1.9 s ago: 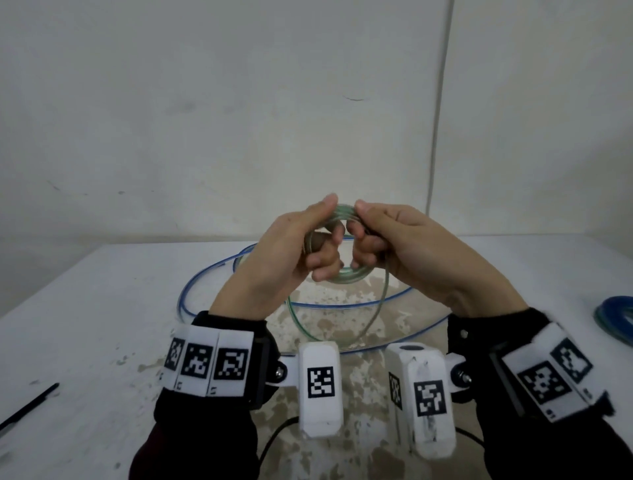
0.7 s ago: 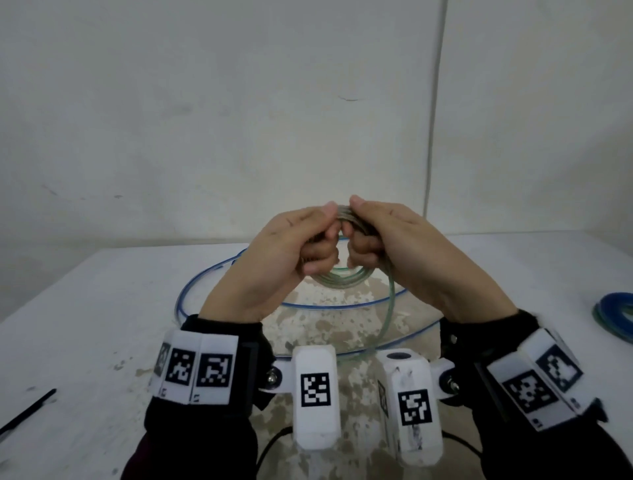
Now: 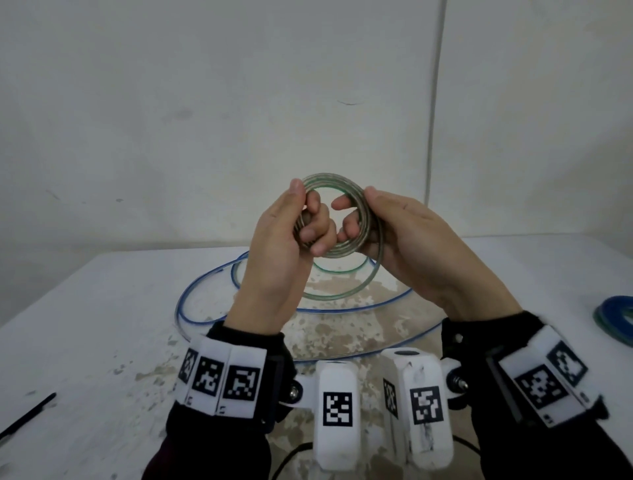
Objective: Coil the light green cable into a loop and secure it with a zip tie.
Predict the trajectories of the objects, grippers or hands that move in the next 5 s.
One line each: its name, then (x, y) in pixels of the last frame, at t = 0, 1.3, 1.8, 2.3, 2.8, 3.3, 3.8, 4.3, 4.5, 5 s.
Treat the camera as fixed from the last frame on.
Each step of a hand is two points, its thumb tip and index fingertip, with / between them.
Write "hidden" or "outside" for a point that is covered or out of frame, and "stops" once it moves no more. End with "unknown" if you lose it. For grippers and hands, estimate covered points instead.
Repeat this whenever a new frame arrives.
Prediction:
light green cable: (334, 181) (338, 227) (308, 186) (92, 374) outside outside outside (228, 316) (281, 285) (281, 293)
black zip tie: hidden hidden hidden hidden hidden hidden outside (238, 249) (304, 234) (305, 260)
left hand: (300, 181)/(317, 213) (328, 209)/(329, 251) (278, 182)/(290, 219) (39, 371)/(19, 387) outside outside outside (240, 234)/(242, 237) (297, 223)/(300, 229) (289, 235)/(300, 241)
right hand: (366, 190)/(336, 210) (348, 211)/(333, 241) (343, 197)/(327, 226) (155, 298)/(151, 343) (12, 384)/outside (26, 377)/(14, 430) (31, 316)/(42, 367) (269, 255)/(279, 295) (320, 231)/(330, 273) (311, 240)/(330, 278)

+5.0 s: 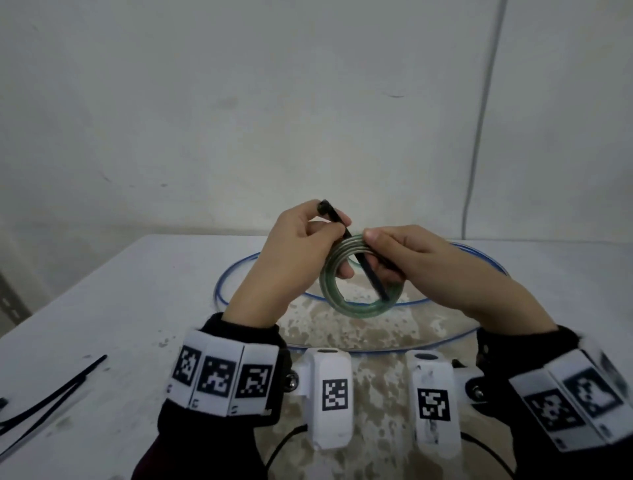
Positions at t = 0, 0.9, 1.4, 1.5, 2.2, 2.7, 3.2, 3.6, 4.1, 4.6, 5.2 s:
light green cable: (329, 280) (368, 303) (367, 298) (363, 292) (364, 271) (365, 270) (358, 276) (387, 291) (386, 296) (407, 291) (405, 299)
black zip tie: (354, 249) (368, 248) (358, 238) (350, 232) (354, 206) (357, 207) (359, 214) (391, 228) (384, 228) (403, 200) (405, 200)
left hand: (339, 223)/(350, 230) (362, 214)/(351, 228) (355, 211)/(350, 230) (346, 207)/(344, 222) (337, 195)/(352, 194) (339, 198)/(357, 195) (350, 214)/(371, 220) (374, 225)/(401, 224) (366, 226)/(377, 251) (375, 224)/(382, 252) (401, 230)/(390, 262)
right hand: (363, 229)/(381, 268) (381, 215)/(374, 247) (367, 221)/(359, 222) (352, 243)/(348, 215) (361, 213)/(360, 246) (362, 212)/(361, 248) (357, 206)/(359, 231) (381, 201)/(390, 214) (382, 212)/(378, 230) (389, 200)/(401, 217) (389, 207)/(406, 223)

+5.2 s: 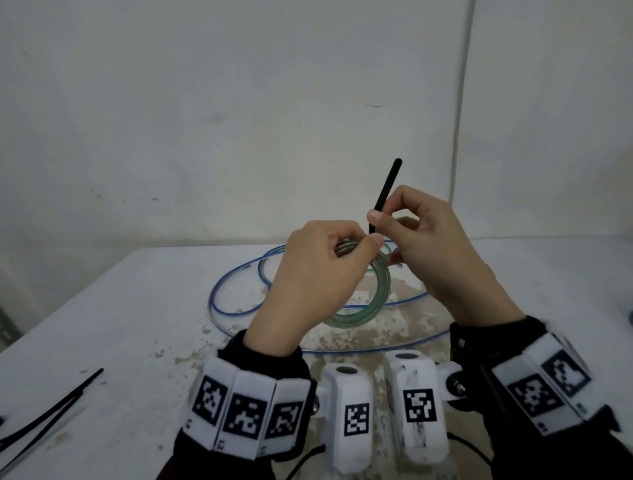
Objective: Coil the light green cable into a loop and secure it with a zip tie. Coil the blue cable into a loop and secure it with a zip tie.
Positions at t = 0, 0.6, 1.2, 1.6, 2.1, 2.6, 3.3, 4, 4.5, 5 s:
light green cable: (381, 295) (467, 285) outside outside outside stops
black zip tie: (380, 205) (429, 235) outside outside outside stops
blue cable: (398, 303) (398, 303) (398, 303) (398, 303) (398, 303) (459, 272) (427, 198) (390, 176) (412, 183) (402, 267)
left hand: (378, 232)/(370, 263) (418, 231)/(438, 240) (482, 285)/(498, 288) (467, 289)/(482, 294) (456, 268)/(470, 282) (410, 248)/(420, 258) (359, 220)/(374, 212) (342, 204)/(351, 215) (404, 220)/(391, 225) (382, 212)/(383, 245)
right hand: (368, 212)/(384, 226) (455, 249)/(438, 232) outside outside (487, 271)/(488, 272) (442, 263)/(443, 265) (423, 206)/(419, 206) (411, 202)/(386, 221) (407, 183)/(400, 206) (384, 210)/(374, 224)

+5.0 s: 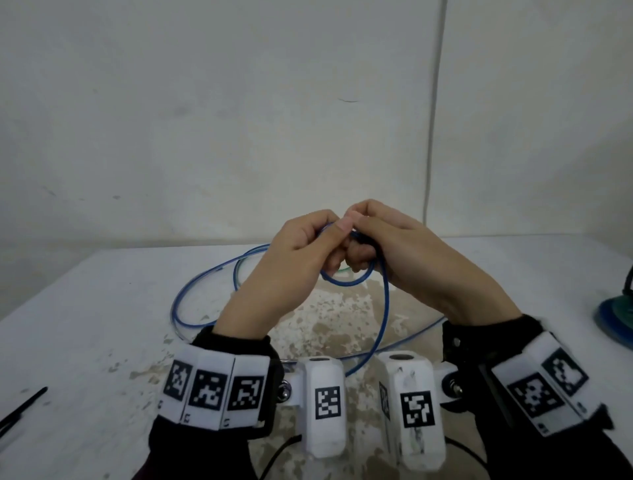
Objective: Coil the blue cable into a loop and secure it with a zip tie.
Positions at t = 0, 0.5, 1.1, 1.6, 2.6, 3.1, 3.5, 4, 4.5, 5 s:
blue cable: (364, 277) (350, 228) (346, 218) (341, 218) (336, 202) (337, 222) (336, 224) (336, 201) (343, 217) (341, 201)
left hand: (347, 215)/(348, 250) (334, 209)/(343, 241) (327, 214)/(333, 248) (323, 204)/(333, 236) (306, 195)/(315, 226) (326, 206)/(328, 243) (325, 207)/(328, 248) (315, 188)/(317, 233) (328, 205)/(320, 247) (315, 194)/(319, 230)
right hand: (351, 213)/(341, 228) (347, 207)/(341, 241) (350, 206)/(355, 241) (347, 204)/(343, 242) (347, 201)/(330, 229) (345, 202)/(355, 244) (344, 205)/(347, 245) (354, 193)/(342, 233) (350, 200)/(346, 238) (355, 195)/(339, 231)

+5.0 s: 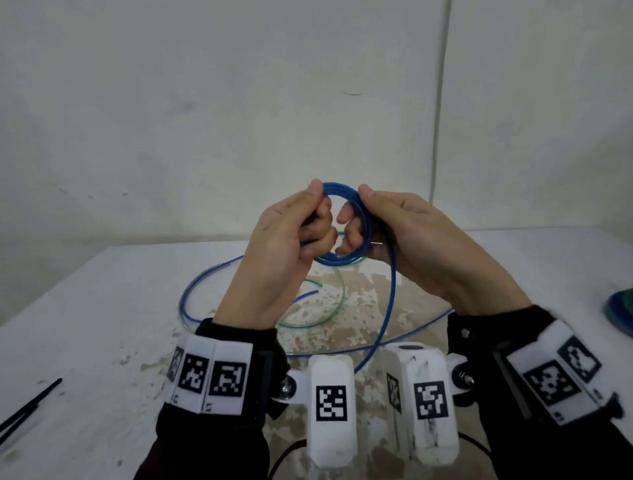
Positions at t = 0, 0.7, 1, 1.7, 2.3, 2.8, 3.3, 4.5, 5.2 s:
blue cable: (344, 192) (337, 180) (334, 176) (327, 183) (333, 172) (336, 191) (337, 191) (343, 210) (345, 211)
left hand: (319, 187)/(322, 223) (295, 175)/(309, 212) (273, 170)/(288, 206) (277, 170)/(287, 207) (282, 172)/(302, 206) (308, 186)/(312, 225) (309, 180)/(303, 219) (327, 193)/(334, 238) (333, 199)/(334, 242)
right hand: (359, 188)/(342, 223) (353, 190)/(334, 220) (331, 243)/(325, 219) (347, 203)/(321, 215) (355, 189)/(338, 216) (363, 189)/(360, 219) (353, 191)/(330, 225) (352, 189)/(342, 236) (356, 190)/(352, 232)

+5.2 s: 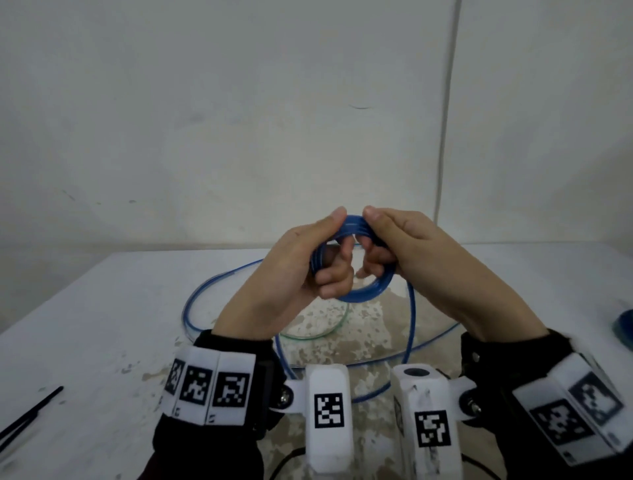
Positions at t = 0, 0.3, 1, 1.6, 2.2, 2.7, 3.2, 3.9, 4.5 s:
blue cable: (354, 225) (355, 217) (347, 200) (354, 224) (354, 207) (338, 178) (343, 217) (351, 242) (319, 195)
left hand: (342, 213)/(342, 256) (343, 212)/(344, 255) (319, 196)/(322, 237) (336, 215)/(335, 253) (324, 197)/(337, 237) (293, 182)/(316, 217) (319, 205)/(326, 244) (341, 234)/(343, 268) (278, 182)/(290, 215)
right hand: (365, 204)/(361, 246) (362, 196)/(360, 242) (374, 201)/(353, 232) (365, 204)/(358, 244) (372, 197)/(355, 232) (372, 195)/(341, 217) (359, 210)/(336, 237) (353, 219)/(341, 257) (344, 205)/(309, 227)

